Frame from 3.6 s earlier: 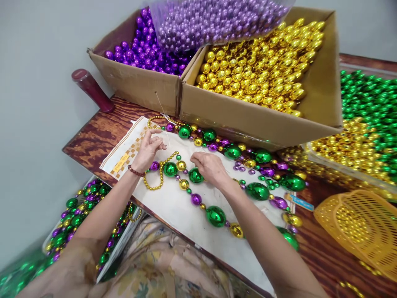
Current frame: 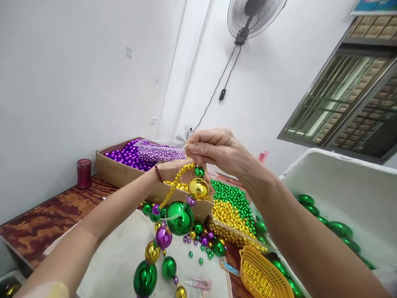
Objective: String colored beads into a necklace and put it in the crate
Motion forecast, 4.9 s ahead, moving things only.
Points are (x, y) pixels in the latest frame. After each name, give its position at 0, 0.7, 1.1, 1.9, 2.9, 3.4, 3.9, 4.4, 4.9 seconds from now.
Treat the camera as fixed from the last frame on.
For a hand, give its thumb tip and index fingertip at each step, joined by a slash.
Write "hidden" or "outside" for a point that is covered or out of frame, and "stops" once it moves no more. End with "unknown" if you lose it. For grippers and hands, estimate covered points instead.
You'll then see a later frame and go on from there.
green, purple and gold bead necklace: (171, 232) (186, 216) (193, 199) (200, 213) (175, 276) (174, 279) (175, 273) (177, 277) (178, 272)
left hand: (202, 161)/(205, 172) (229, 137)/(217, 133) (239, 90)/(237, 99) (241, 98)/(232, 97) (191, 214)/(182, 217) (180, 228)/(177, 228) (188, 231)/(182, 232) (188, 237)/(182, 238) (178, 235)/(175, 238)
right hand: (184, 147)/(191, 157) (201, 114)/(209, 111) (220, 59)/(233, 60) (222, 73)/(237, 72) (188, 202)/(188, 204) (195, 226)/(194, 229) (186, 252)/(182, 255) (176, 258)/(173, 254) (199, 247)/(196, 250)

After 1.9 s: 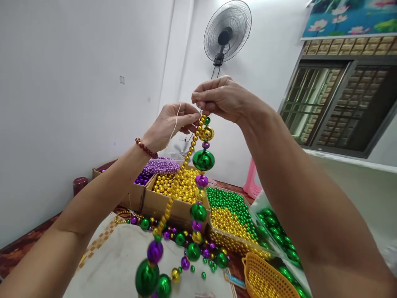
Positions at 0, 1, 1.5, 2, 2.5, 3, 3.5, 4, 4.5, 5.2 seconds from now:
green, purple and gold bead necklace: (183, 211) (170, 282) (172, 291) (173, 285) (175, 290) (176, 284) (174, 290) (179, 285) stops
left hand: (203, 116)/(197, 115) (183, 220)/(176, 223) (177, 238)/(174, 239) (184, 240)/(179, 242) (185, 246)/(179, 248) (175, 245)/(172, 250) (177, 248)/(173, 252) (173, 245)/(170, 248) (172, 241)/(169, 243) (171, 241)/(169, 242)
right hand: (189, 98)/(198, 98) (180, 207)/(180, 210) (190, 233)/(190, 237) (184, 262)/(180, 266) (174, 270)/(171, 266) (197, 256)/(194, 259) (177, 251)/(175, 256) (182, 239)/(180, 242) (176, 247)/(174, 249) (175, 246)/(172, 250)

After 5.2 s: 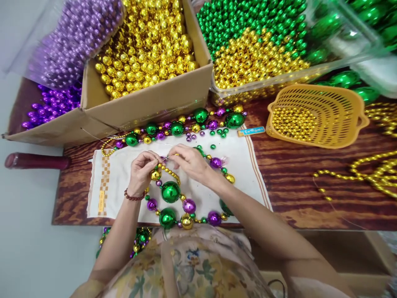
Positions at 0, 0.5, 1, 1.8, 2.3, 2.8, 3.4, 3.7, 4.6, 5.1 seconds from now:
right hand: (168, 157)/(167, 162) (171, 156)/(171, 162) (156, 144)/(157, 145) (174, 166)/(173, 172) (164, 159)/(162, 160) (165, 155)/(166, 157) (199, 151)/(203, 154) (194, 161)/(197, 164) (170, 159)/(164, 162) (168, 164)/(169, 170)

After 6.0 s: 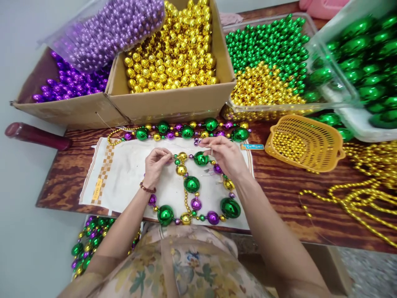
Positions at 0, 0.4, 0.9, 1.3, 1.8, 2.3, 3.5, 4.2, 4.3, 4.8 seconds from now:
pink thread snips: (207, 173) (207, 173) (207, 173) (209, 174) (208, 172) (193, 161) (202, 155) (241, 161) stops
blue lighter: (253, 147) (253, 147) (253, 147) (253, 147) (253, 147) (253, 147) (253, 147) (253, 147) (253, 147) (238, 151)
left hand: (171, 155)/(166, 157) (175, 153)/(168, 155) (174, 154)/(168, 154) (172, 151)/(167, 149) (176, 152)/(171, 150) (180, 151)/(178, 151) (180, 151)/(176, 151) (274, 245)/(287, 256) (285, 268)/(300, 279) (178, 164)/(178, 158)
right hand: (206, 147)/(208, 147) (198, 153)/(203, 154) (174, 133)/(175, 133) (220, 173)/(215, 175) (211, 173)/(212, 175) (197, 163)/(194, 162) (205, 154)/(202, 154) (323, 183)/(310, 176) (317, 185)/(304, 180) (246, 146)/(242, 146)

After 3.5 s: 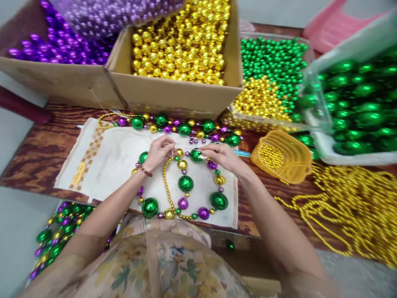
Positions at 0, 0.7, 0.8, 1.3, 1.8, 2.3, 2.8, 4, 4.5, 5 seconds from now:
green, purple and gold bead necklace: (183, 185) (182, 186) (182, 186) (186, 186) (183, 185) (181, 185) (177, 172) (168, 148) stops
pink thread snips: (197, 152) (230, 163) stops
blue lighter: (243, 153) (243, 153) (243, 153) (229, 154) (212, 156) hidden hidden hidden hidden hidden
left hand: (176, 144)/(172, 144) (246, 238)/(254, 248) (250, 257)/(259, 266) (172, 157)/(173, 152) (175, 159)/(173, 158) (174, 164)/(176, 163) (187, 152)/(181, 139) (183, 127)/(188, 127) (180, 128)/(186, 127) (180, 129)/(184, 128)
right hand: (200, 151)/(196, 151) (294, 190)/(284, 184) (288, 191)/(278, 187) (236, 150)/(232, 150) (214, 160)/(210, 158) (188, 169)/(189, 167) unknown

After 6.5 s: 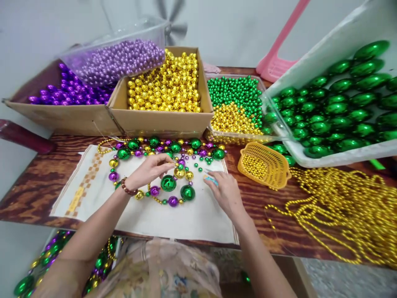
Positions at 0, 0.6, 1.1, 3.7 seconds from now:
green, purple and gold bead necklace: (158, 180) (141, 204) outside (226, 231)
blue lighter: (212, 180) (189, 239) hidden hidden
left hand: (177, 165)/(174, 169) (128, 180)/(130, 178) unknown
right hand: (204, 179)/(203, 174) (179, 169)/(184, 170) unknown

